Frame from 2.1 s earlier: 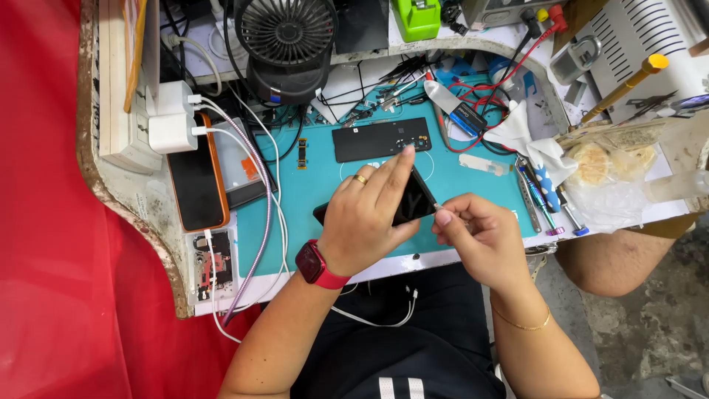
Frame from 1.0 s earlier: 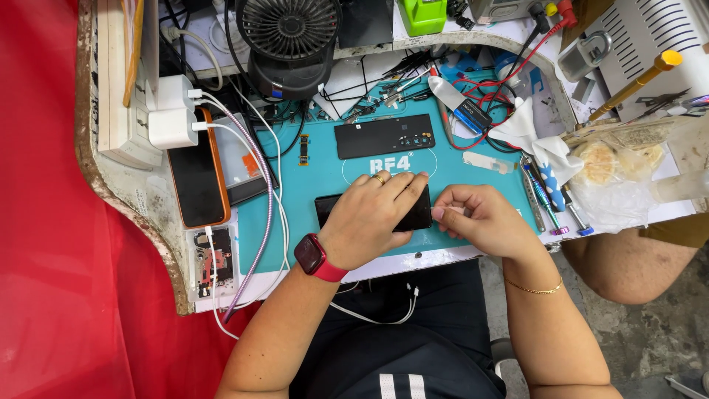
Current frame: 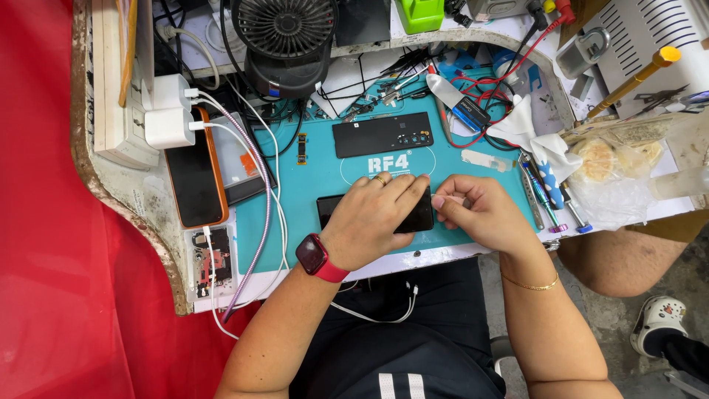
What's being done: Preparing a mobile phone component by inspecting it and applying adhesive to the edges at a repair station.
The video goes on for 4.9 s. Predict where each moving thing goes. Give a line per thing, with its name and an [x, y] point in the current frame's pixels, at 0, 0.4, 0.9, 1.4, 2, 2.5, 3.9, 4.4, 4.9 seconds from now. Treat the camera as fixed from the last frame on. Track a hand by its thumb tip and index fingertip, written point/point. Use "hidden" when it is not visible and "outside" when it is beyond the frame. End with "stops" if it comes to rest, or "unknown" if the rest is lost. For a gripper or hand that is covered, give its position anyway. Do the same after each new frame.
black folding smartphone: [377, 214] [376, 206] [400, 195] [373, 199] stops
thin orange-tinted plastic pry strip: [448, 199] [450, 209] [435, 208] hidden hidden hidden hidden hidden hidden
left hand: [408, 230]/[430, 177] [410, 219]/[421, 166] [423, 195]/[395, 166] [395, 201]/[384, 199] [366, 207]/[369, 201] [362, 202]/[367, 196] [362, 212]/[368, 206] stops
right hand: [436, 203]/[433, 209] [440, 212]/[437, 219] [434, 207]/[429, 219] [403, 202]/[402, 216] [403, 203]/[397, 213] [397, 201]/[394, 213] [393, 211]/[402, 224] [392, 210]/[404, 225] [391, 208]/[394, 216]

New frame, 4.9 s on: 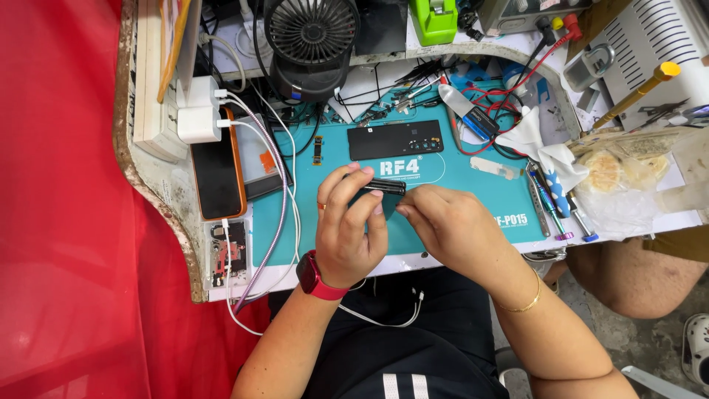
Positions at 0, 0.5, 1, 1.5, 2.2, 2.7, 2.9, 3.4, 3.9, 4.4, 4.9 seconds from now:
black folding smartphone: [382, 194] [380, 219] [371, 230] [370, 239] [377, 217] [383, 182] [387, 175] [391, 157] [396, 172] stops
thin orange-tinted plastic pry strip: hidden hidden hidden hidden hidden hidden [434, 185] [434, 170] [431, 164] stops
clear needle-tip squeeze bottle: [684, 198] [684, 198] [684, 198] [684, 198] [684, 198] [684, 198] [684, 198] outside [535, 168] [513, 154] [528, 157]
left hand: [374, 200]/[383, 195] [371, 228]/[380, 228] [366, 256]/[370, 259] [365, 279]/[367, 282] [374, 228]/[378, 227] [389, 180]/[385, 178] [414, 171]/[388, 160] [403, 147]/[391, 142] [387, 138]/[391, 137] stops
right hand: [401, 205]/[404, 212] [410, 226]/[401, 231] [410, 253]/[408, 250] [407, 262]/[406, 260] [405, 219]/[400, 222] [413, 191]/[413, 194] [488, 198]/[495, 170] [691, 191]/outside [519, 177]/[505, 152] [500, 150]/[476, 139] [504, 157]/[500, 137]

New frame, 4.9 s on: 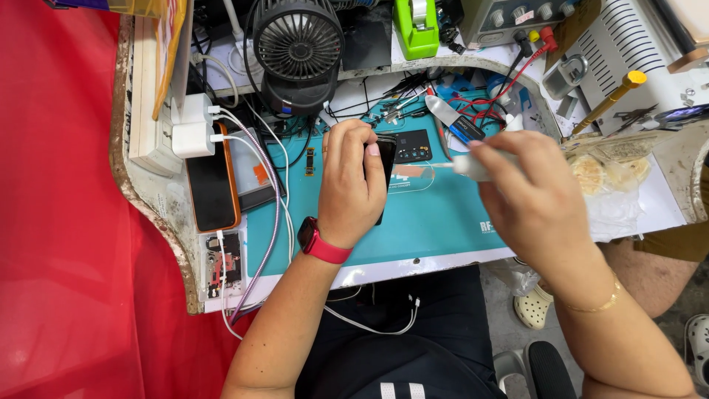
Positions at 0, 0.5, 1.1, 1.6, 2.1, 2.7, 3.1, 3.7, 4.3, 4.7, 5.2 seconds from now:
black folding smartphone: [380, 178] [373, 195] [370, 202] [368, 199] [368, 201] [369, 201] [373, 205] [372, 204] [375, 195] [380, 223] [381, 226]
thin orange-tinted plastic pry strip: [412, 171] [418, 202] [411, 211] hidden hidden hidden hidden hidden [422, 194] [436, 210] [450, 225]
clear needle-tip squeeze bottle: [504, 163] [691, 202] [664, 198] stops
left hand: [369, 145]/[374, 147] [392, 192]/[371, 183] [368, 201]/[367, 198] [362, 199]/[367, 198] [362, 199]/[367, 198] [362, 199]/[367, 199] [365, 203]/[371, 202] [366, 204]/[371, 205] [387, 204]/[375, 147] [409, 242]/[427, 191] [415, 251]/[426, 201]
right hand: [483, 164]/[478, 145] [674, 193]/outside [530, 210]/[538, 193] [394, 206]/[399, 210] [393, 213]/[395, 217] [393, 217]/[395, 222] [388, 225]/[397, 236] [401, 205]/[395, 212] [428, 196]/[426, 201] [442, 224]/[440, 235] [442, 227]/[436, 236]

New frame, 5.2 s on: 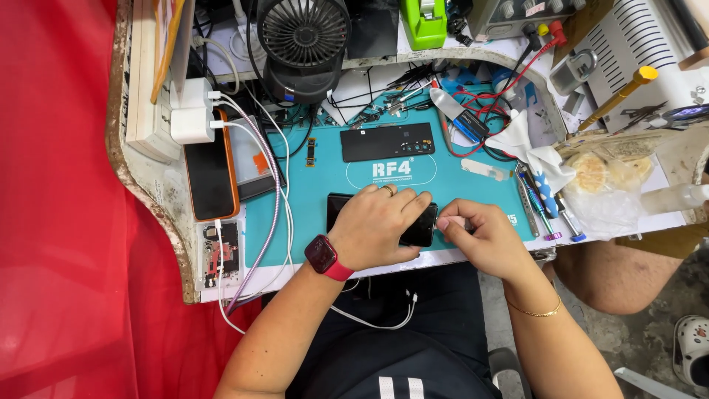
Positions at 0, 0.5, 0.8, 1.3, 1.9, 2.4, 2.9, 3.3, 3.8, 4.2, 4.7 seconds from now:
left hand: [416, 247]/[429, 197] [417, 246]/[429, 197] [415, 246]/[426, 197] [417, 249]/[429, 200] [419, 246]/[426, 199] [420, 248]/[427, 201] [422, 251]/[432, 196] [428, 248]/[439, 196] [422, 235]/[426, 184] stops
right hand: [444, 223]/[438, 232] [445, 220]/[438, 228] [443, 224]/[437, 231] [443, 215]/[437, 223] [443, 225]/[437, 233] [446, 224]/[441, 232] [447, 228]/[441, 239] [455, 226]/[448, 235] [449, 229]/[441, 238] [461, 228]/[450, 220] [451, 234]/[449, 228]

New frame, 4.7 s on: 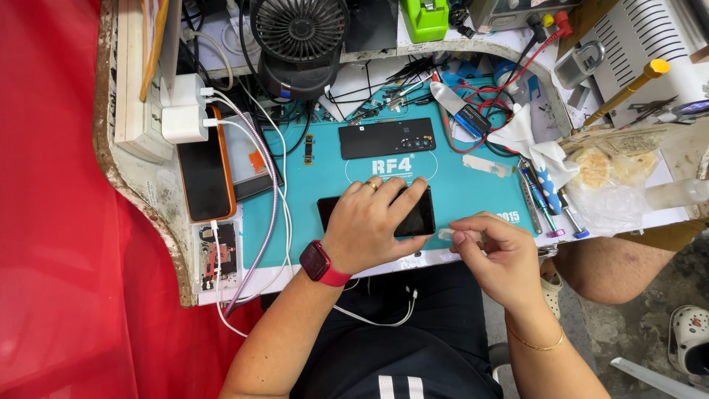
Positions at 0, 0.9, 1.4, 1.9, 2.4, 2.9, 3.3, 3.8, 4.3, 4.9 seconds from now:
black folding smartphone: [377, 215] [379, 219] [379, 219] [378, 219] [373, 215] [373, 219] [371, 220] [369, 218] stops
thin orange-tinted plastic pry strip: [456, 235] [454, 227] [454, 217] [455, 206] [440, 199] [440, 199] [440, 199] [440, 199] [440, 199] [431, 209]
clear needle-tip squeeze bottle: [677, 194] [677, 194] [677, 194] [677, 194] [689, 194] [530, 200] [511, 191] [591, 196] [679, 198] [671, 203]
left hand: [423, 233]/[426, 181] [423, 240]/[433, 188] [424, 238]/[434, 188] [421, 240]/[432, 191] [420, 240]/[415, 184] [411, 245]/[417, 189] [412, 246]/[417, 189] [418, 245]/[410, 187] [408, 231]/[400, 186] [407, 235]/[412, 189]
right hand: [454, 233]/[451, 227] [448, 231]/[441, 220] [442, 216]/[443, 208] [441, 206]/[444, 197] [677, 189]/outside [524, 209]/[512, 185] [503, 192]/[483, 180] [572, 195]/[602, 173] [660, 196]/[682, 217] [431, 214]/[424, 221]

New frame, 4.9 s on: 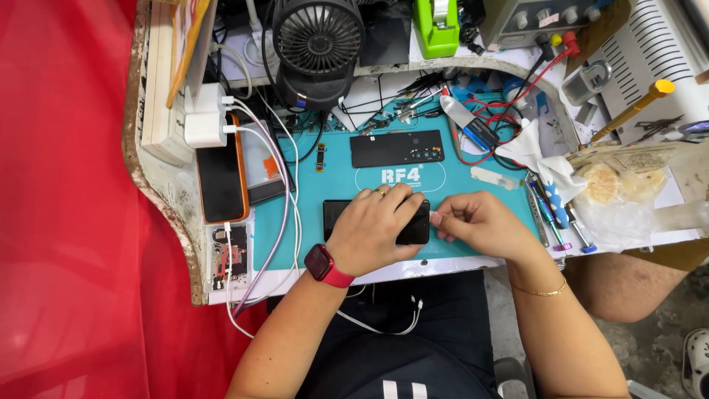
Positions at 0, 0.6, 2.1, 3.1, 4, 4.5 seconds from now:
black folding smartphone: [377, 222] [380, 224] [378, 222] [399, 206] [400, 210] [414, 214]
thin orange-tinted plastic pry strip: [441, 217] [451, 215] [439, 193] hidden [430, 238] [446, 221]
left hand: [416, 242]/[422, 197] [420, 246]/[430, 202] [417, 241]/[426, 194] [407, 233]/[392, 191] [427, 239]/[410, 206] [451, 229]/[423, 202]
right hand: [440, 222]/[433, 229] [441, 214]/[436, 222] [436, 208]/[438, 218] [379, 241]/[390, 175] [426, 243]/[395, 189] [462, 233]/[477, 240]

